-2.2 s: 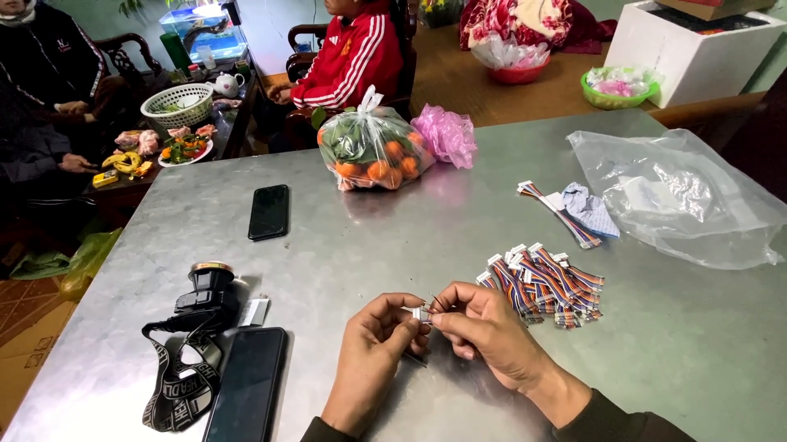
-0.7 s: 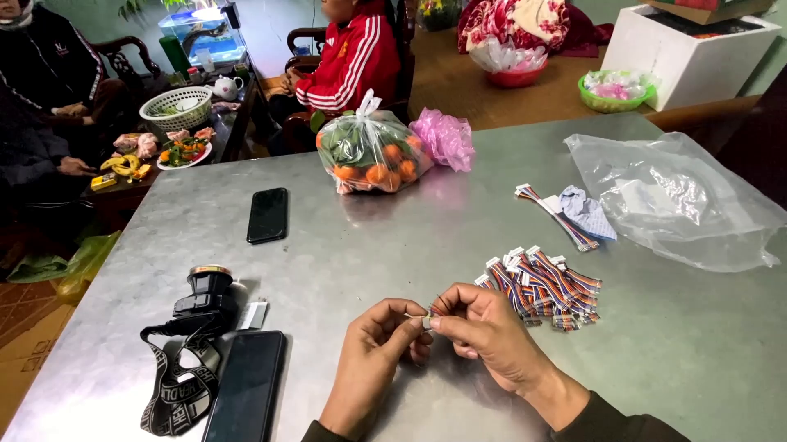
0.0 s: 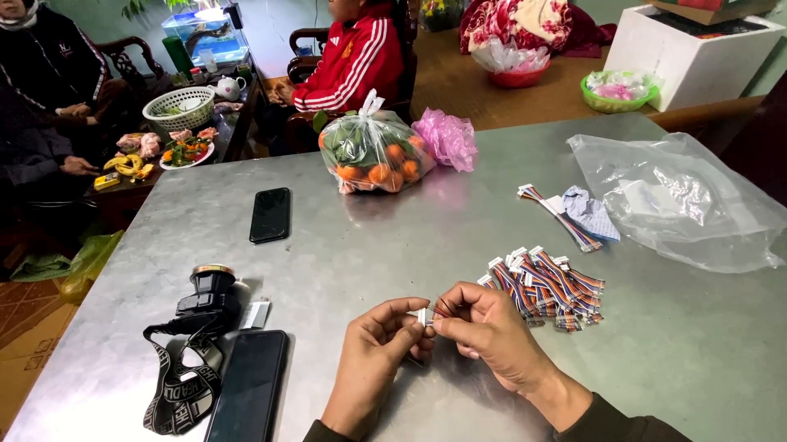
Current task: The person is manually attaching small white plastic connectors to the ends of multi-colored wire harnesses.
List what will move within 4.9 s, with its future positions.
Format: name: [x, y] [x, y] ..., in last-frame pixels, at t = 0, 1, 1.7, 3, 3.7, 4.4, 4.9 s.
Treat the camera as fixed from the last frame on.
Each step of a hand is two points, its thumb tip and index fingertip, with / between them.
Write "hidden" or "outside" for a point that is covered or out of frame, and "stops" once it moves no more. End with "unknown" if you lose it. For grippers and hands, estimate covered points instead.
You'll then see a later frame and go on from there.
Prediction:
left hand: [419, 324]/[428, 305] [422, 316]/[426, 320] [422, 317]/[427, 318] [418, 323]/[424, 306] [424, 315]/[424, 323] [420, 322]/[427, 307] [426, 316]/[426, 323]

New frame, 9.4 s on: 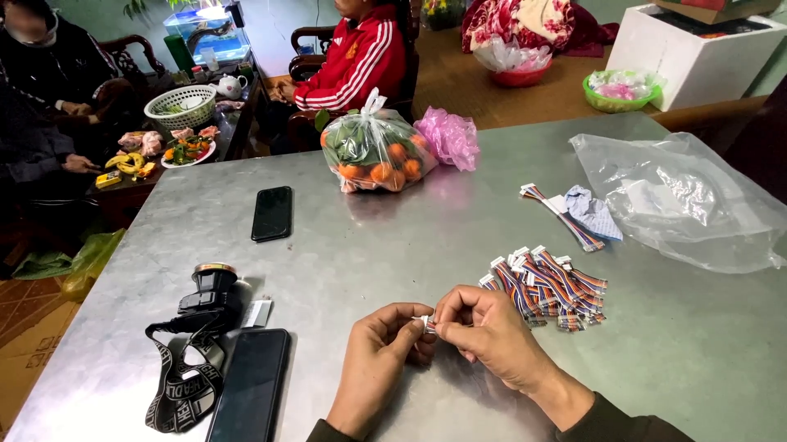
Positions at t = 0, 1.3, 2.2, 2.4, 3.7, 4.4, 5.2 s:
multi-colored wire harness with white connector: [432, 324] [473, 306] hidden hidden hidden hidden [476, 317]
multi-colored wire harness: hidden [397, 346] [432, 320] [436, 320] [436, 309] [450, 320] [379, 279]
pile of multi-colored wire harnesses: [548, 287] [548, 287] [548, 287] [548, 287] [548, 287] [548, 287] [527, 290]
left hand: [422, 322]/[434, 320] [352, 310]/[367, 300] [424, 331]/[427, 311] [420, 332]/[425, 330] [431, 330]/[427, 349] [443, 337]/[442, 347] [371, 300]/[367, 288]
right hand: [439, 331]/[446, 333] [465, 298]/[471, 298] [453, 301]/[455, 304] [455, 299]/[456, 300] [425, 323]/[438, 335] [457, 283]/[453, 308] [517, 277]/[543, 253]

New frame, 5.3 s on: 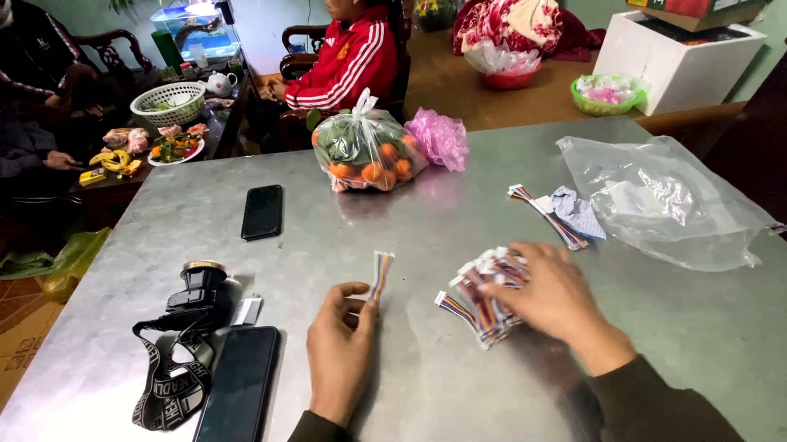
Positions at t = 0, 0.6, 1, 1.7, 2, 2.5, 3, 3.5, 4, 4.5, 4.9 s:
pile of multi-colored wire harnesses: [496, 291] [426, 315] [423, 314] [422, 334] [425, 334] [423, 337] [432, 332] [424, 327] [417, 314] [414, 308] [418, 306]
left hand: [369, 305]/[370, 294] [377, 316]/[388, 313] [385, 333]/[403, 329] [374, 313]/[392, 296] [401, 317]/[389, 274] [395, 311]/[404, 295] [365, 298]/[350, 347] [378, 303]/[380, 316] [381, 338]/[399, 301] [378, 329]/[399, 309] [398, 337]/[404, 316]
right hand: [484, 289]/[509, 249] [408, 350]/[438, 258] [427, 322]/[425, 276] [440, 308]/[416, 290] [445, 312]/[414, 291] [424, 307]/[418, 297] [460, 278]/[477, 249] [440, 397]/[424, 277] [435, 341]/[421, 294] [439, 320]/[426, 288] [454, 317]/[424, 288]

